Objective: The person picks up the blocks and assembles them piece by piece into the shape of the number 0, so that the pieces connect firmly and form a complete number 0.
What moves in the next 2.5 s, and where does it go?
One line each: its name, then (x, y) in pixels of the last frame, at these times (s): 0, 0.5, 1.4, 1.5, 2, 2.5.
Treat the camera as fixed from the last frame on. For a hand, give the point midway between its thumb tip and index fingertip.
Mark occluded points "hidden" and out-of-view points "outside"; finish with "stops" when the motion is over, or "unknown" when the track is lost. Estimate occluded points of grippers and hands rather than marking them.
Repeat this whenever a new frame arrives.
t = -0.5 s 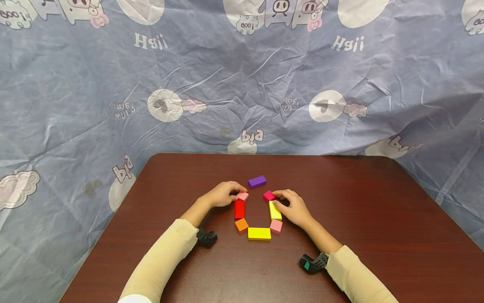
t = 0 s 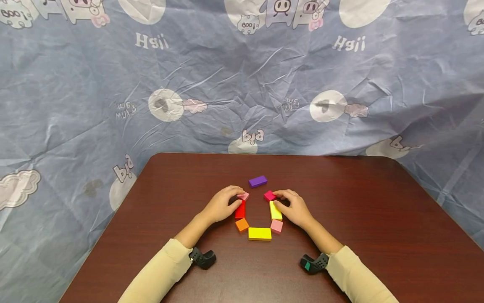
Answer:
right hand: (279, 198) (279, 196) (261, 181) (260, 182) (258, 187) (258, 191)

